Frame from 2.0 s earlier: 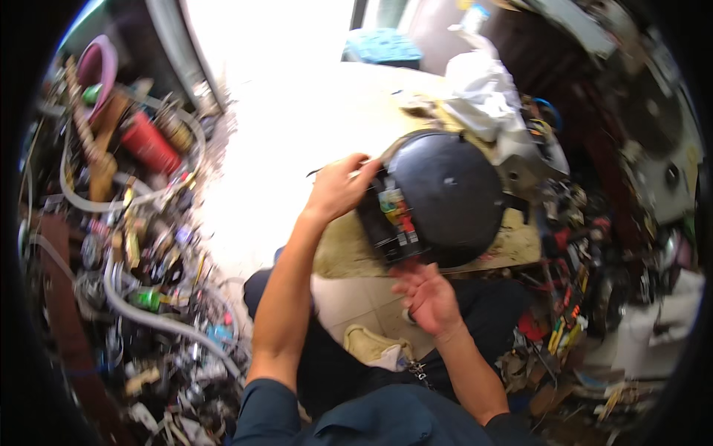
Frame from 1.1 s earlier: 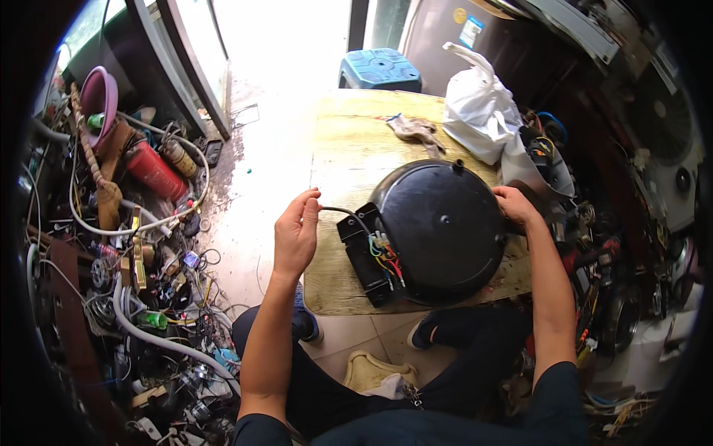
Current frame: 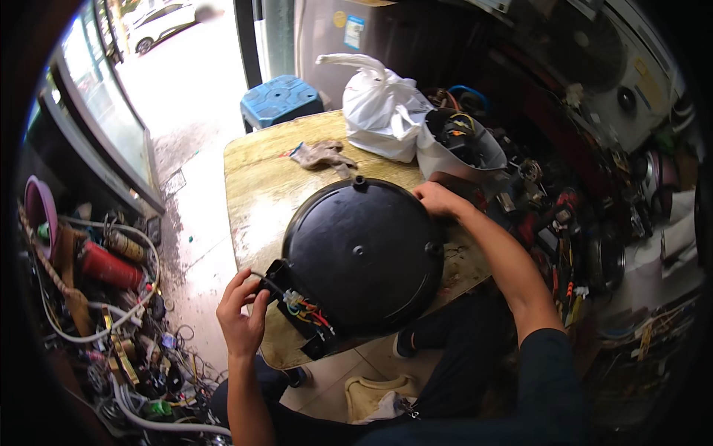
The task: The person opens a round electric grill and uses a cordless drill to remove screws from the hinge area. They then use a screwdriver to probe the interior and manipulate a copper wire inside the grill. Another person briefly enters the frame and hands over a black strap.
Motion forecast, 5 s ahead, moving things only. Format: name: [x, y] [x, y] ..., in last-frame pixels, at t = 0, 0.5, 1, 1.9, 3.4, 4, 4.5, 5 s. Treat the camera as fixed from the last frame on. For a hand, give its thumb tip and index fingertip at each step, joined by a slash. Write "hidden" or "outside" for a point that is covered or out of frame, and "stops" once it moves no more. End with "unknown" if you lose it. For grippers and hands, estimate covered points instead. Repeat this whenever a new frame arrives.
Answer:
round black electric grill: [359, 256] [349, 259] [342, 270] [245, 227] [281, 211] [284, 217] stops
left hand: [262, 291]/[258, 281] [248, 296]/[239, 287] [385, 330]/[338, 287] [202, 311]/[214, 266] [277, 268]/[296, 271] [230, 444]/[226, 437] outside outside
right hand: [408, 208]/[416, 205] [403, 178]/[413, 197] [402, 179]/[410, 185] [196, 246]/[189, 221] [311, 274]/[301, 267] [348, 364]/[336, 358] [384, 381]/[373, 376] [520, 346]/[522, 339]

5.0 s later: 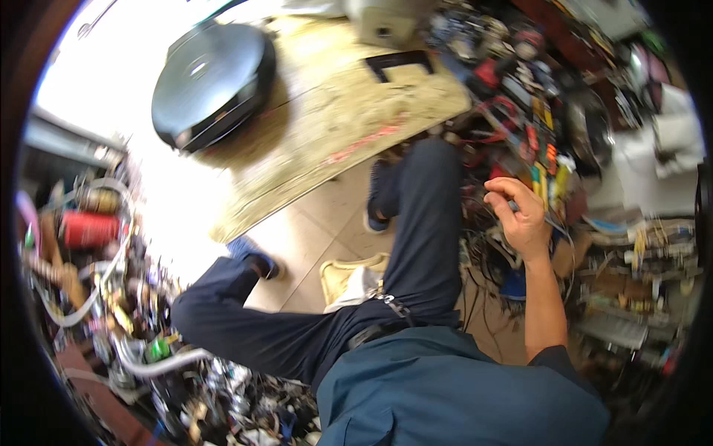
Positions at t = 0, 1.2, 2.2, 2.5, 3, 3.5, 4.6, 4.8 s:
round black electric grill: [214, 87] [214, 87] [214, 87] [214, 87] [214, 87] [214, 87] [224, 75] [215, 80]
gray work glove with blue cuff trim: [261, 26] [261, 26] [261, 26] [261, 26] [261, 26] [261, 26] [297, 78] [282, 104]
left hand: [362, 386]/[363, 386] [377, 342]/[370, 338] [365, 355]/[361, 348] [277, 412]/[275, 404] [145, 276]/[132, 269] [193, 165]/[171, 155] [203, 140]/[192, 121] [195, 147]/[182, 128]
right hand: [494, 195]/[495, 184] [430, 263]/[431, 261] [448, 344]/[449, 342] [480, 301]/[473, 296] [504, 179]/[505, 173] [331, 49]/[331, 47] [302, 100]/[290, 91] [285, 131]/[285, 126]

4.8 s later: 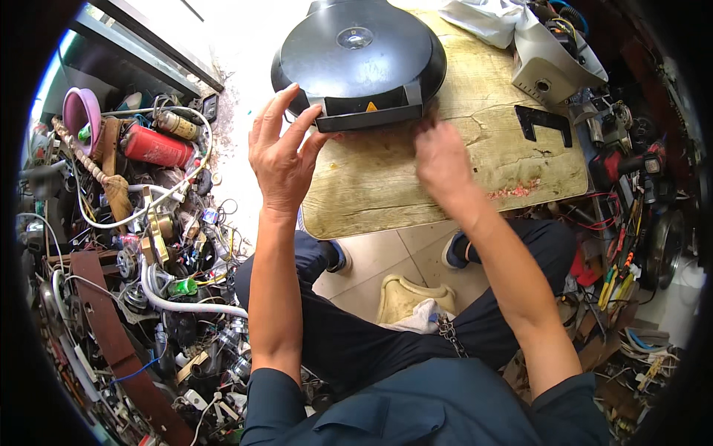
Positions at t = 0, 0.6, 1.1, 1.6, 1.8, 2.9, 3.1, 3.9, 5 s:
round black electric grill: [359, 61] [362, 60] [362, 60] [362, 60] [362, 60] [362, 60] [362, 60] [363, 60] [404, 110]
gray work glove with blue cuff trim: [428, 118] [372, 173] [324, 222] [317, 207] [294, 145] [341, 180] [342, 188] [354, 193] [342, 206]
left hand: [329, 132]/[321, 107] [347, 144]/[324, 105] [228, 136]/[230, 124] [225, 154]/[227, 146] [225, 151]/[224, 145] [286, 158]/[287, 142] [312, 168]/[316, 148] [331, 174]/[328, 171] [325, 184]/[315, 180]
right hand: [424, 149]/[423, 142] [317, 197]/[302, 172] [358, 240]/[338, 230] [342, 227]/[326, 207] [307, 161]/[297, 141] [368, 167]/[367, 156] [370, 191]/[367, 171] [409, 122]/[399, 109] [521, 171]/[498, 143]

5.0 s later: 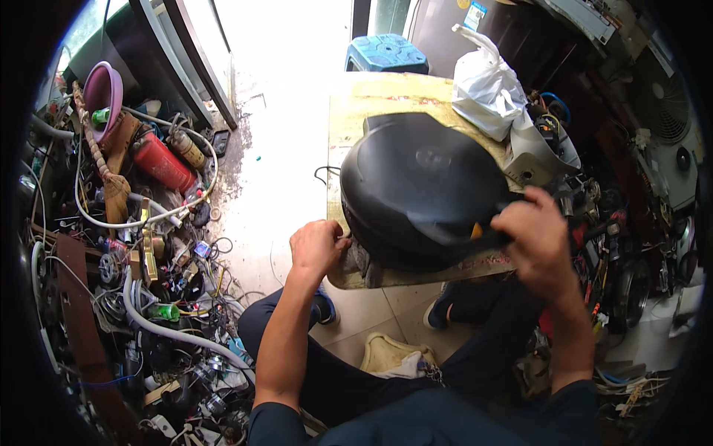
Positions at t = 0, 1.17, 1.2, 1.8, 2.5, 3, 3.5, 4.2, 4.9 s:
round black electric grill: [426, 192] [415, 156] [416, 155] [406, 147] [388, 147] [391, 142] [393, 148] [404, 146] [408, 149]
left hand: [346, 242]/[337, 238] [348, 244]/[337, 240] [348, 244]/[336, 240] [346, 245]/[335, 241] [338, 248]/[329, 243] [340, 243]/[337, 231] [335, 241]/[336, 232] [332, 201]/[340, 201] [327, 192]/[338, 196]
right hand: [512, 238]/[502, 222] outside outside outside outside/[420, 1] outside/[421, 6] [465, 11]/[439, 27] [464, 25]/[436, 40] [458, 44]/[442, 43]

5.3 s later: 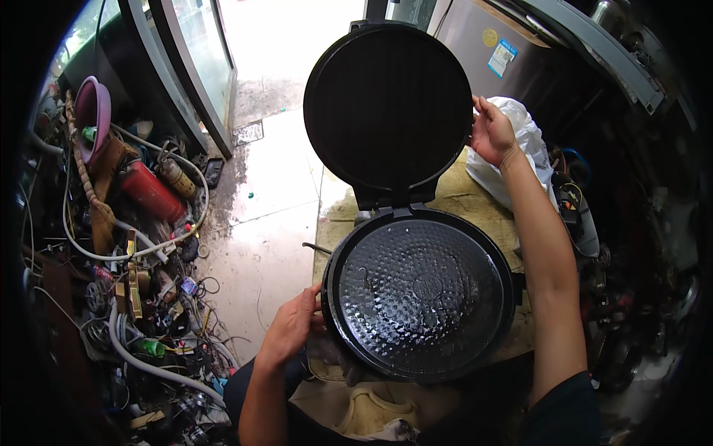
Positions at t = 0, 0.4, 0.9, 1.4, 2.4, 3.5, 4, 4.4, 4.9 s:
round black electric grill: [407, 217] [407, 215] [405, 226] [418, 221] [413, 216] [414, 236] [407, 238] [419, 239] [422, 250]
left hand: [309, 289]/[326, 285] [312, 277]/[324, 274] [321, 284]/[342, 294] [351, 311]/[358, 330] [271, 174]/[300, 162] [286, 170]/[291, 160] [286, 168]/[291, 160] [285, 168]/[287, 157] [281, 193]/[280, 183]
right hand: [481, 98]/[458, 93] [482, 102]/[460, 94] [481, 101]/[459, 99] [472, 100]/[448, 96] [448, 93]/[432, 109] [452, 389]/[452, 370] [441, 389]/[443, 367] [436, 385]/[449, 361] [463, 391]/[472, 368]

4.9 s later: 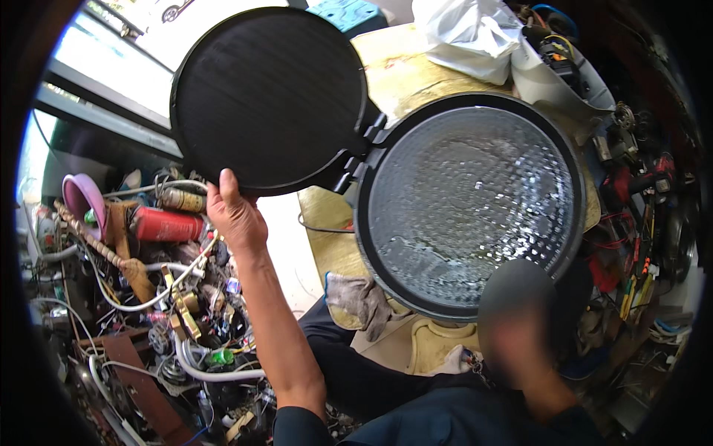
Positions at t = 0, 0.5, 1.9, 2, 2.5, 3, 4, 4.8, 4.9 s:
round black electric grill: [384, 162] [394, 184] [407, 174] [411, 173] [383, 167] [403, 179] [399, 192] [396, 184] [397, 183]
red and black cordless drill: hidden hidden [644, 174] [644, 174] [644, 174] [639, 182] [530, 347] [473, 327] [472, 325]
left hand: [223, 171]/[224, 162] [230, 194]/[237, 182] [227, 204]/[236, 185] [235, 200]/[236, 183] [233, 200]/[228, 186] [249, 206]/[228, 172] [247, 198]/[229, 164] [243, 201]/[227, 166] [241, 201]/[227, 166]
right hand: [501, 311]/[506, 281] [519, 334]/[537, 286] [491, 322]/[503, 299] [490, 320]/[501, 299] [629, 201]/[641, 201] [643, 161]/[645, 159] [501, 381]/[501, 334] [447, 363]/[442, 345] [447, 362]/[442, 346]

